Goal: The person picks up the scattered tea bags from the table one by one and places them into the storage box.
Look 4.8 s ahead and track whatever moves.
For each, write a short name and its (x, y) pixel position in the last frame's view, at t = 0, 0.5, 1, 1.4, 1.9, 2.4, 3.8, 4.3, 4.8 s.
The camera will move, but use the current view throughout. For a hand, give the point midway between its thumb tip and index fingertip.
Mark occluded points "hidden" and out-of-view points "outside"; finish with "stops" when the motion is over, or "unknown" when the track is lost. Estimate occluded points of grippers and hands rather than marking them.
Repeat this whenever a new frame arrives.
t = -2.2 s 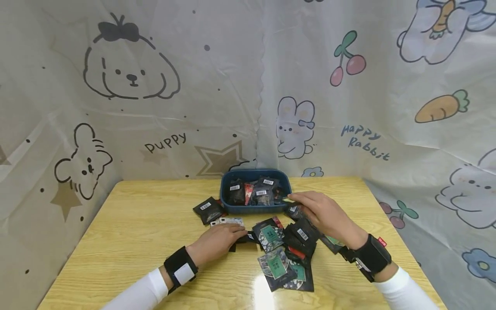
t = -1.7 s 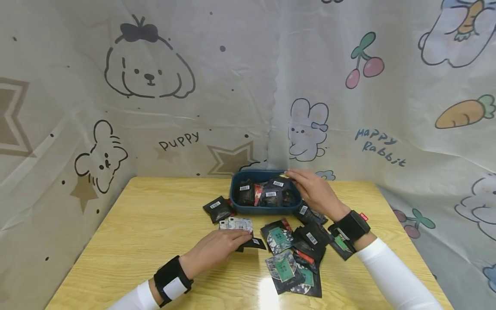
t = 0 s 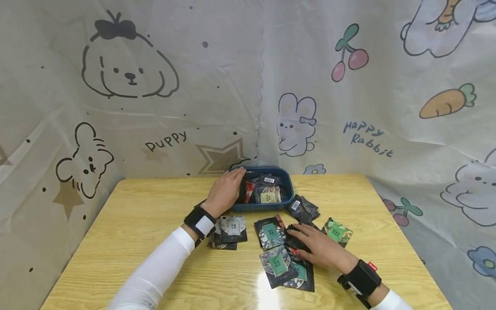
black tea bag: (295, 239) (294, 240) (294, 243) (293, 246) (291, 245) (292, 218) (271, 195) stops
green-label tea bag: (270, 232) (270, 232) (270, 236) (268, 231) (264, 229) (262, 230) (240, 186) (255, 188) (251, 187)
black tea bag: hidden hidden hidden hidden (292, 253) (292, 253) (292, 253) (291, 252) (284, 246)
left hand: (237, 176) (241, 183) (268, 236) (264, 235) (260, 233) (255, 233) (231, 188) (248, 181) (257, 209)
right hand: (285, 237) (286, 241) (286, 242) (285, 245) (285, 242) (286, 217) (277, 225) (281, 253) (281, 246)

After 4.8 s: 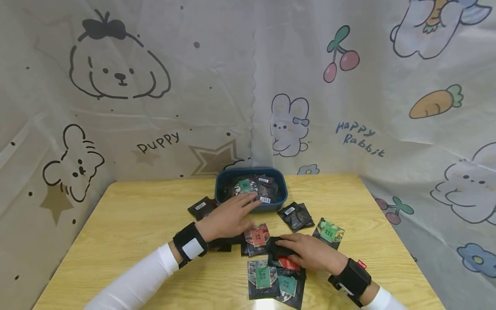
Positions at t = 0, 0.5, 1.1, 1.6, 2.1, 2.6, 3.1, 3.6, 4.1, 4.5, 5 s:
black tea bag: (278, 246) (294, 226) (298, 210) (278, 172) (264, 196) stops
pink-red-label tea bag: (257, 238) (261, 241) (262, 233) (253, 238) (246, 229) (240, 213) (236, 199) (232, 188) stops
bright red tea bag: (288, 261) (288, 261) (288, 261) (288, 261) (288, 261) (288, 261) (291, 254) (287, 252) (287, 249) (281, 246) (287, 212)
left hand: (251, 209) (260, 240) (255, 236) (246, 239) (239, 233) (230, 187) (237, 176) (243, 201) (256, 247) (255, 249) (251, 247)
right hand: (275, 246) (287, 226) (293, 207) (273, 176) (259, 193) (273, 220) (279, 253) (278, 253) (279, 247) (278, 243) (283, 211)

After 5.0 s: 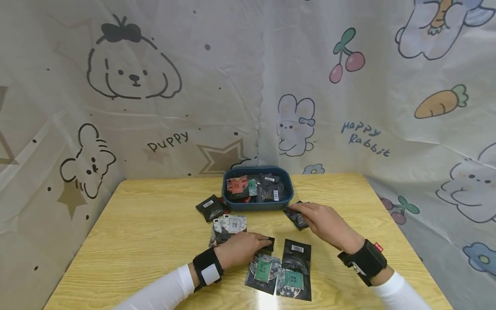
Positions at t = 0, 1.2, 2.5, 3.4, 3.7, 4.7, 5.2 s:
bright red tea bag: (293, 208) (275, 184) stops
black tea bag: (266, 244) (250, 246) (246, 172) (241, 189) stops
black tea bag: (297, 255) (297, 255) (297, 255) (291, 257) (291, 243) (292, 178) (274, 166)
white-label tea bag: (235, 225) (235, 225) (235, 225) (239, 228) (239, 229) (241, 234) (245, 248)
left hand: (257, 244) (239, 243) (239, 174) (237, 224) (236, 230) (238, 230) (240, 243)
right hand: (289, 209) (270, 172) (280, 276) (282, 259) (289, 243) (288, 185) (271, 171)

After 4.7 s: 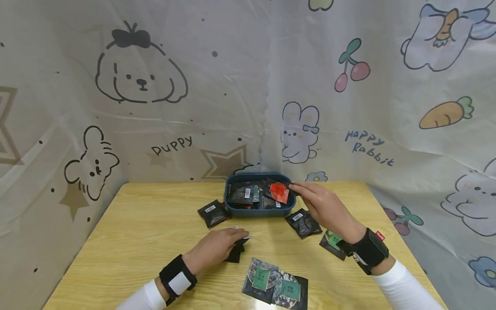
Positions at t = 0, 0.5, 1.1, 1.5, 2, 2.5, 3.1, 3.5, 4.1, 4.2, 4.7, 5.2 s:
black tea bag: (293, 184) (275, 171) (281, 193) stops
white-label tea bag: (241, 239) (244, 253) (243, 220) (248, 186) (251, 192) (242, 192) stops
green-label tea bag: (291, 291) (291, 291) (291, 291) (291, 291) (286, 295) (280, 288) (292, 243) (288, 209) (264, 177) (262, 191) (264, 200) (264, 200)
green-label tea bag: (260, 280) (260, 280) (260, 280) (260, 280) (260, 280) (260, 280) (265, 273) (264, 278) (260, 274) (258, 270) (243, 214) (245, 183)
left hand: (238, 234) (240, 248) (234, 217) (236, 190) (246, 190) (255, 235) (263, 276) (257, 278) (253, 278) (251, 271) (235, 217) (247, 192)
right hand: (288, 191) (273, 177) (274, 212) (273, 269) (274, 295) (273, 293) (288, 242) (285, 210) (259, 182) (256, 185) (281, 200) (290, 229)

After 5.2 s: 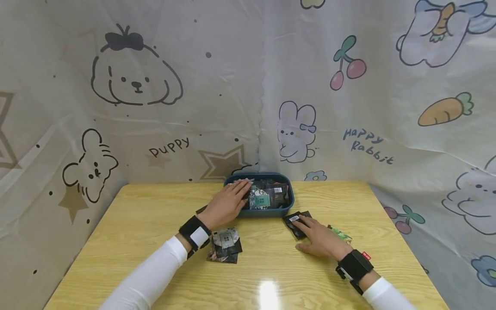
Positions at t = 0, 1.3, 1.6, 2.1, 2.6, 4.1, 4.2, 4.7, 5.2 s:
green-label tea bag: (242, 183) (242, 199) (242, 199) (242, 199) (242, 199) hidden hidden hidden hidden
black tea bag: (296, 224) (286, 221) (286, 203) (268, 181) (261, 191) stops
white-label tea bag: (227, 241) (232, 240) (234, 238) (235, 244) (235, 246) (243, 187) (245, 193) stops
black tea bag: (311, 221) (311, 221) (311, 221) (311, 221) (311, 221) (307, 253) (307, 253) (304, 250) (301, 225)
left hand: (243, 192) (232, 240) (230, 236) (228, 240) (227, 245) (245, 189) (243, 194) (233, 238) (234, 260)
right hand: (288, 229) (281, 220) (280, 203) (263, 180) (256, 190) (300, 254) (301, 254) (298, 252) (296, 225)

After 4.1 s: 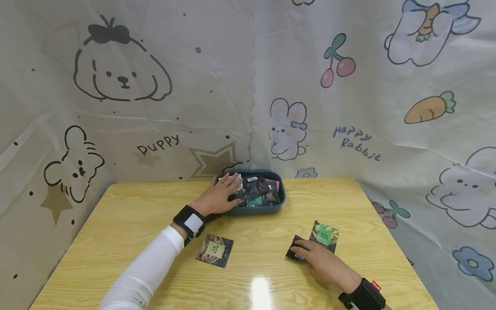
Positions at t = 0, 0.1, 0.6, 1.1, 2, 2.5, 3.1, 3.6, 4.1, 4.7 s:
black tea bag: (298, 249) (298, 249) (295, 246) (291, 222) (265, 195) stops
yellow-label tea bag: (215, 251) (215, 251) (215, 251) (221, 254) (223, 261) (212, 211) (223, 200) (231, 194) stops
bright green tea bag: (324, 236) (324, 236) (324, 236) (324, 236) (324, 236) (324, 236) (318, 240) (315, 236) (312, 226) (293, 198)
black tea bag: (203, 212) (203, 212) (203, 212) (203, 212) (203, 212) (203, 212) (203, 212) (203, 212) (206, 213) (221, 233)
red patterned tea bag: hidden hidden hidden hidden (214, 213) hidden hidden hidden (215, 216) (225, 242)
left hand: (236, 187) (235, 191) (224, 235) (225, 257) (217, 258) (207, 212) (234, 184) (207, 193) (206, 211) (218, 231)
right hand: (291, 250) (292, 250) (289, 249) (287, 222) (262, 190) (296, 223) (303, 237) (304, 234) (304, 222) (287, 197)

